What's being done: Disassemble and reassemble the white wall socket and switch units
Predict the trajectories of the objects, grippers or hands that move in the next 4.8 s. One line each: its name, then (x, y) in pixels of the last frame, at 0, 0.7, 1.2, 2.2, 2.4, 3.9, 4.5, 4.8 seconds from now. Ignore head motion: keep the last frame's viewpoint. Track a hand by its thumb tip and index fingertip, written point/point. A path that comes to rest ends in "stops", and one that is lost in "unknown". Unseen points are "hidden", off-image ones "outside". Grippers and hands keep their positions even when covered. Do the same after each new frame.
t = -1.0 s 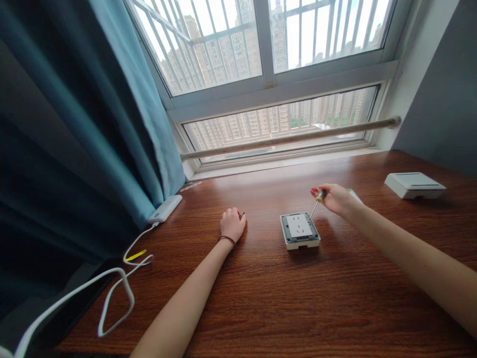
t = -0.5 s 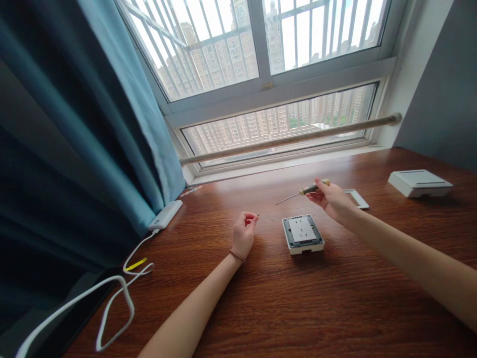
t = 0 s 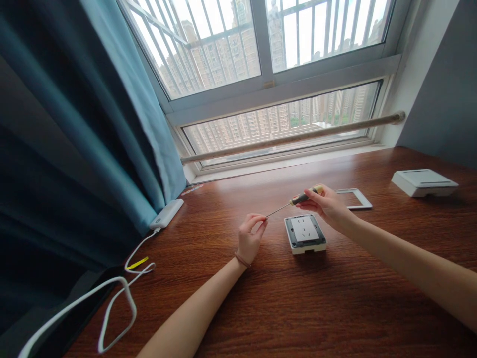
yellow and black screwdriver: (296, 201) (296, 200) (294, 201) (305, 197) (305, 198) (294, 203) stops
small metal screw: (265, 217) (265, 217) (265, 220) (290, 225) (291, 225) hidden hidden hidden
left hand: (266, 222)/(267, 221) (265, 221)/(266, 220) (267, 223)/(268, 221) (294, 226)/(293, 225) (294, 228)/(294, 226) (295, 230)/(294, 229) (295, 229)/(294, 229) (298, 238)/(293, 221)
right hand: (305, 190)/(307, 193) (307, 190)/(310, 192) (302, 200)/(307, 191) (307, 197)/(307, 176) (306, 198)/(306, 177) (285, 206)/(290, 193) (291, 198)/(289, 190) (293, 194)/(283, 187)

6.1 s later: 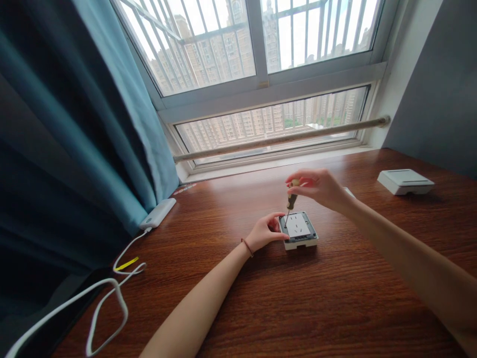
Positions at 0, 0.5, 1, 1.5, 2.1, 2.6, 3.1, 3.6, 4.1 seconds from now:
right hand: (289, 190)/(286, 185) (291, 181)/(284, 179) (286, 186)/(293, 183) (286, 190)/(275, 175) (287, 189)/(286, 183) (286, 192)/(278, 183) (287, 189)/(282, 182) stops

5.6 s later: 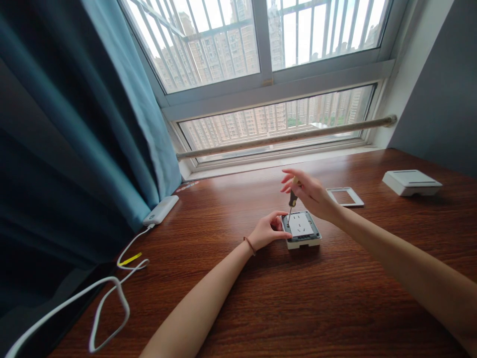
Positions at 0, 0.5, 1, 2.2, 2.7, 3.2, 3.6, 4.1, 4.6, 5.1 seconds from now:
right hand: (292, 187)/(283, 175) (288, 189)/(290, 181) (289, 191)/(285, 182) (291, 185)/(296, 182) (288, 196)/(274, 188) (284, 195)/(293, 187) (295, 185)/(287, 179) (293, 188)/(288, 183) (288, 193)/(285, 186) (289, 191)/(281, 186)

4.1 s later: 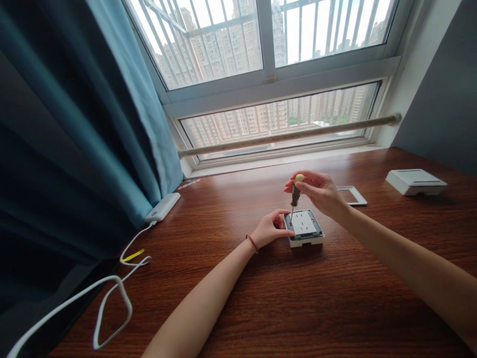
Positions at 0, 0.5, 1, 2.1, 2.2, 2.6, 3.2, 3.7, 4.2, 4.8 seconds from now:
yellow and black screwdriver: (295, 198) (294, 202) (290, 200) (294, 201) (293, 204) (294, 202) (301, 194) (359, 200) (343, 205) (340, 206)
right hand: (297, 186)/(292, 181) (292, 191)/(289, 184) (293, 188)/(285, 184) (299, 190)/(289, 185) (296, 194)/(288, 189) (291, 192)/(291, 185) (300, 178)/(308, 174) (347, 177)/(345, 190) (332, 205)/(339, 208) (331, 207)/(339, 209)

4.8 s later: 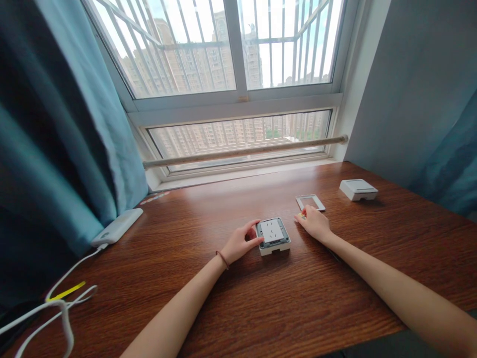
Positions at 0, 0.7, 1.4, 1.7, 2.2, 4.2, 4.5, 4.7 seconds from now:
yellow and black screwdriver: (304, 214) (295, 218) stops
white square socket cover frame: (310, 203) (304, 204) (300, 202) (271, 224) (260, 221) (266, 231) stops
left hand: (263, 239)/(261, 222) (263, 239)/(262, 222) (260, 234)/(254, 216) (267, 243)/(264, 226) (257, 225)/(260, 220) unknown
right hand: (297, 215)/(304, 216) (305, 205)/(307, 207) (307, 204)/(304, 206) (291, 238)/(282, 239) (289, 219)/(283, 207) (290, 225)/(285, 223) stops

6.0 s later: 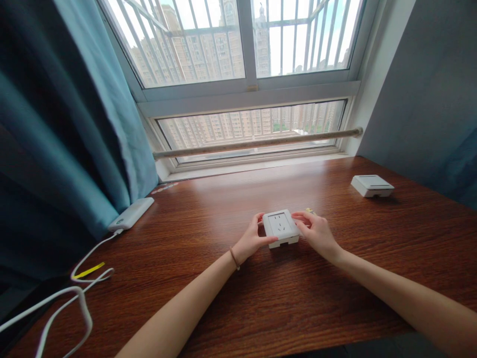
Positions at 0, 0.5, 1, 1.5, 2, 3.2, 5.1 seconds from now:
right hand: (297, 221)/(291, 217) (295, 224)/(287, 213) (293, 225)/(286, 213) (293, 224)/(287, 212) (292, 224)/(286, 212) (291, 222)/(285, 210) (288, 231)/(290, 205)

